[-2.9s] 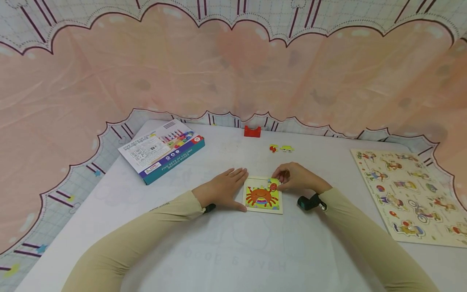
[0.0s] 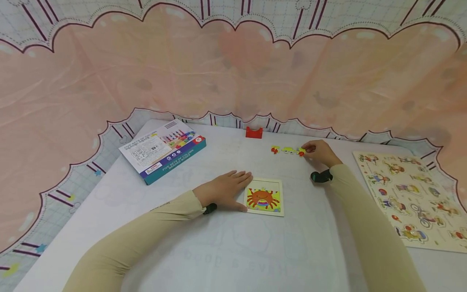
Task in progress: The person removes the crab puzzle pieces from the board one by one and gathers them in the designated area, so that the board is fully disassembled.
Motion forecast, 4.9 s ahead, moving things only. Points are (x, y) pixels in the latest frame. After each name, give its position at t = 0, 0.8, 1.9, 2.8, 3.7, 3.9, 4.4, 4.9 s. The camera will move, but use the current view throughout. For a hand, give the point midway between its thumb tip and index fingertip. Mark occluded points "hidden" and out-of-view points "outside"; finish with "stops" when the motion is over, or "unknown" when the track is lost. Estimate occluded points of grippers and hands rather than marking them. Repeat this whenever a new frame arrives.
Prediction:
right hand: (298, 153) (298, 152) (291, 158) (253, 191) stops

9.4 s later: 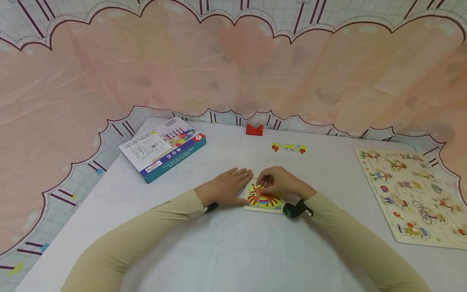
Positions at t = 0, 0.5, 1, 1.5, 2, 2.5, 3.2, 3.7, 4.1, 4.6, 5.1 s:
puzzle piece with crab's left side: (255, 190) (256, 190) (262, 186) (276, 173) (278, 160) (276, 155) stops
right hand: (254, 189) (254, 190) (258, 186) (273, 175) (274, 162) (273, 157) (273, 156) (275, 157) (281, 166) (264, 187) (261, 191)

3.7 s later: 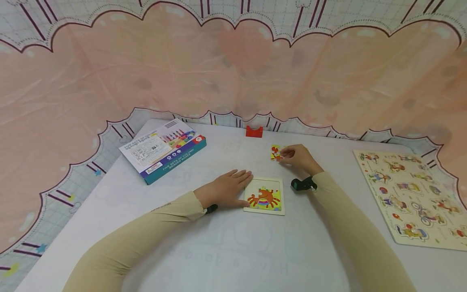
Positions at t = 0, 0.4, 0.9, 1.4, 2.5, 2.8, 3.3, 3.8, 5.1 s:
right hand: (275, 158) (280, 167) (264, 188) (261, 193) stops

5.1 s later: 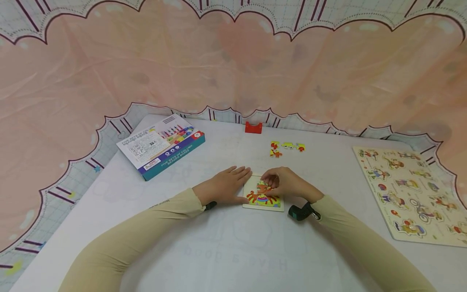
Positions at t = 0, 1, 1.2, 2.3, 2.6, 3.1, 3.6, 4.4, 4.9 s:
orange crab body puzzle piece: (263, 189) (291, 158) (290, 157) stops
right hand: (259, 188) (288, 158) (287, 157) (286, 155) (286, 155) (287, 159) (271, 186) (268, 191) (271, 192)

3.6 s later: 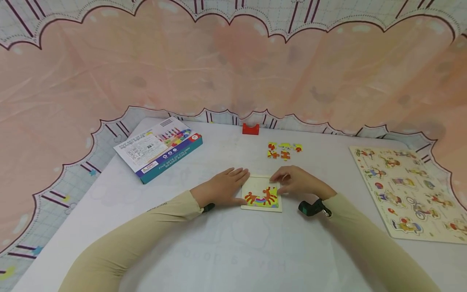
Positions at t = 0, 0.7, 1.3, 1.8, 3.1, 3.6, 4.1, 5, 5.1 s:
puzzle piece with crab's right side: (272, 192) (272, 192) (271, 192) (272, 192) (270, 190) (285, 174) (299, 158) stops
right hand: (268, 187) (266, 192) (268, 193) (269, 192) (267, 191) (282, 176) (297, 160) stops

